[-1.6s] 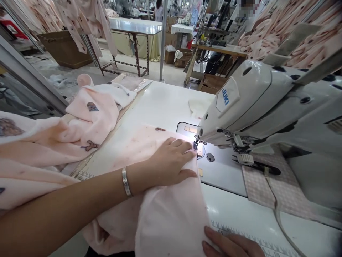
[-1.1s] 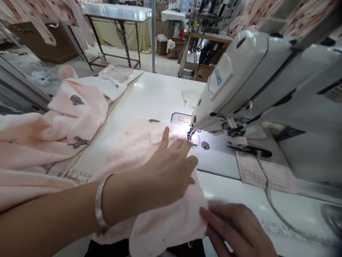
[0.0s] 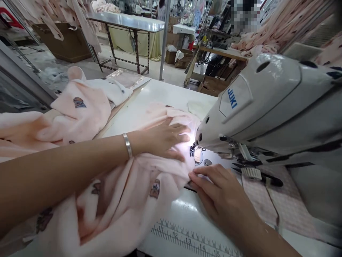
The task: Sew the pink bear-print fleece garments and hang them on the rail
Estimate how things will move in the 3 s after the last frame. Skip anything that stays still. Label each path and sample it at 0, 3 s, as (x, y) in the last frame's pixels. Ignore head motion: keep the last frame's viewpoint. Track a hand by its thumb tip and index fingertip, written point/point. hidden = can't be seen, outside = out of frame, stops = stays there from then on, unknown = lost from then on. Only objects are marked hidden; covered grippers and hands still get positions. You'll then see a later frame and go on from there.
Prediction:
pink bear-print fleece garment: (128, 182) outside

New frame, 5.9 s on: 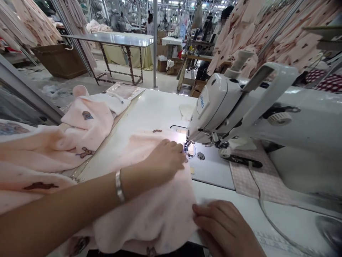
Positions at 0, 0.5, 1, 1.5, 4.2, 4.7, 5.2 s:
pink bear-print fleece garment: (139, 203) (124, 186) (120, 178) (127, 160) (87, 237) (116, 190) (114, 205)
left hand: (190, 173)/(186, 164) (195, 226)/(194, 211) (187, 222)/(190, 187) (183, 191)/(189, 165) unknown
right hand: (205, 222)/(195, 219) (203, 223)/(201, 228) (208, 236)/(197, 233) (202, 195)/(190, 192) (165, 219)/(171, 189) (190, 228)/(182, 210) (165, 244)/(167, 236)

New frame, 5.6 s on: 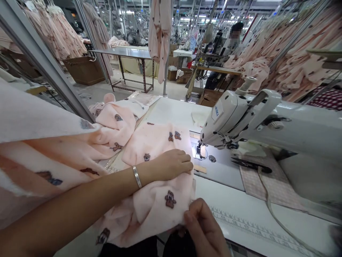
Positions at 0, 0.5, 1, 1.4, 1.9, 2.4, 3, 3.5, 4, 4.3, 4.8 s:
pink bear-print fleece garment: (142, 193) (143, 190) (148, 194) (144, 160) (145, 155) (149, 155) (150, 155) (150, 143) (139, 151) (129, 155) (128, 150)
left hand: (192, 169)/(188, 169) (190, 167)/(188, 166) (191, 161)/(190, 163) (194, 170)/(195, 163) (199, 162)/(199, 156) (182, 190)/(184, 189) (193, 177)/(198, 175) (199, 156)/(195, 156) unknown
right hand: (187, 211)/(186, 224) (201, 212)/(190, 210) (199, 208)/(188, 209) (202, 193)/(193, 192) (207, 183)/(198, 181) (202, 183)/(195, 181) (202, 189)/(196, 187) (202, 167)/(197, 164) (151, 191)/(138, 166) (150, 134)/(150, 125) (176, 213)/(184, 207)

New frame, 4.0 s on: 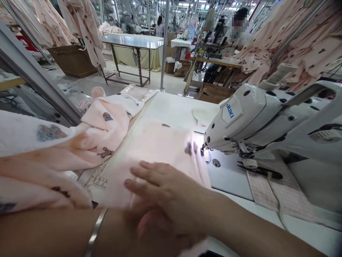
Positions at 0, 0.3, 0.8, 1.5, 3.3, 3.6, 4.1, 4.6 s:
pink bear-print fleece garment: (131, 161) (119, 164) (119, 157) (125, 156) (134, 141) (144, 176) (152, 191) (158, 194)
right hand: (145, 215)/(129, 182) (146, 137)/(145, 125) (177, 240)/(186, 228) (208, 179)/(199, 175) (218, 159)/(219, 162) (211, 166)/(217, 172) (219, 177)/(210, 164) (211, 187)/(209, 164)

